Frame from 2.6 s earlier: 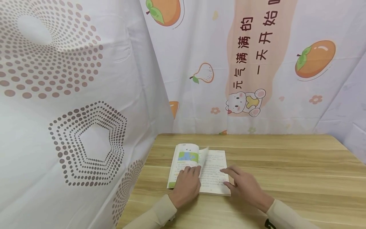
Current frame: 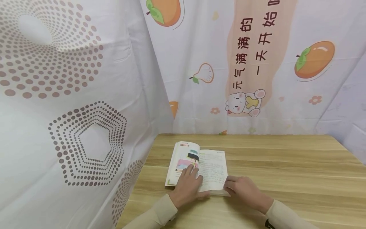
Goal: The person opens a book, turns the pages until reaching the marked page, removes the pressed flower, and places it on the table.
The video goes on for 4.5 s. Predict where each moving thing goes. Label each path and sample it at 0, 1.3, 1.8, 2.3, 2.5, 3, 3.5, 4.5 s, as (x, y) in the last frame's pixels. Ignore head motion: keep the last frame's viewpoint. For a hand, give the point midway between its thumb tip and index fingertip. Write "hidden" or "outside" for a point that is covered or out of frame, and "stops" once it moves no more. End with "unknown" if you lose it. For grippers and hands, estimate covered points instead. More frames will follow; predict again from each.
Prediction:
left hand: (203, 190) (192, 178) (194, 181) (204, 190) (202, 185) (195, 168) (193, 179) (203, 190)

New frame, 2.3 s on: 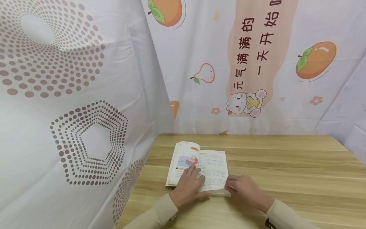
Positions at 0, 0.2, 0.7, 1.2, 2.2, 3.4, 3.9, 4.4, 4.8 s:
left hand: (205, 190) (203, 184) (196, 168) (194, 178) (203, 190) (195, 169) (193, 179) (198, 182) (203, 189)

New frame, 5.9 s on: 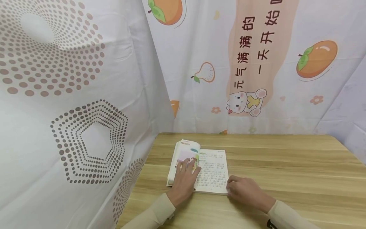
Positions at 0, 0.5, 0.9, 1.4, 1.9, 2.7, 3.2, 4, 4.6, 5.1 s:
left hand: (193, 175) (195, 180) (201, 186) (201, 185) (197, 174) (192, 177) (195, 181) (201, 186) (194, 168) (195, 172)
right hand: (228, 193) (227, 193) (229, 192) (227, 190) (225, 183) (227, 195) (228, 194) (226, 191) (227, 192) (227, 195)

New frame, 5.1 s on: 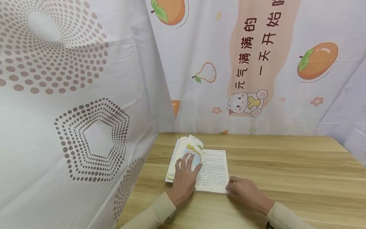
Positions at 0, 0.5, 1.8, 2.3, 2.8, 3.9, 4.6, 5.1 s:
left hand: (196, 171) (194, 180) (197, 171) (197, 171) (196, 178) (204, 189) (197, 169) (195, 174)
right hand: (227, 194) (227, 193) (226, 187) (229, 194) (227, 194) (228, 192) (226, 188) (228, 194)

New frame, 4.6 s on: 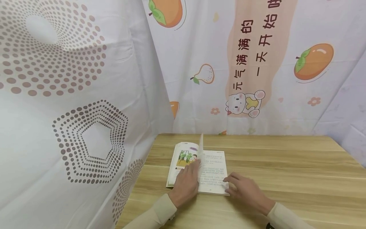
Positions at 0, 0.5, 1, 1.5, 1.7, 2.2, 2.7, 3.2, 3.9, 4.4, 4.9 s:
left hand: (196, 169) (193, 175) (195, 181) (202, 187) (203, 190) (199, 184) (193, 168) (194, 168) (200, 185) (200, 188) (197, 175)

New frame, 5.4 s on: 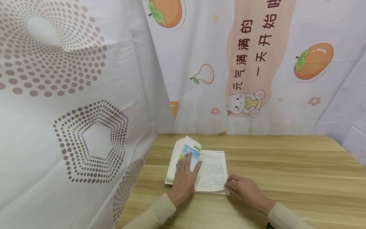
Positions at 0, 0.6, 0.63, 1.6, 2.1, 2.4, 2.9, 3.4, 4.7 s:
left hand: (195, 171) (193, 181) (194, 181) (202, 188) (196, 169) (195, 169) (193, 182) (195, 181) (198, 175)
right hand: (226, 191) (227, 193) (228, 193) (225, 188) (224, 186) (226, 192) (227, 192) (227, 192) (224, 183)

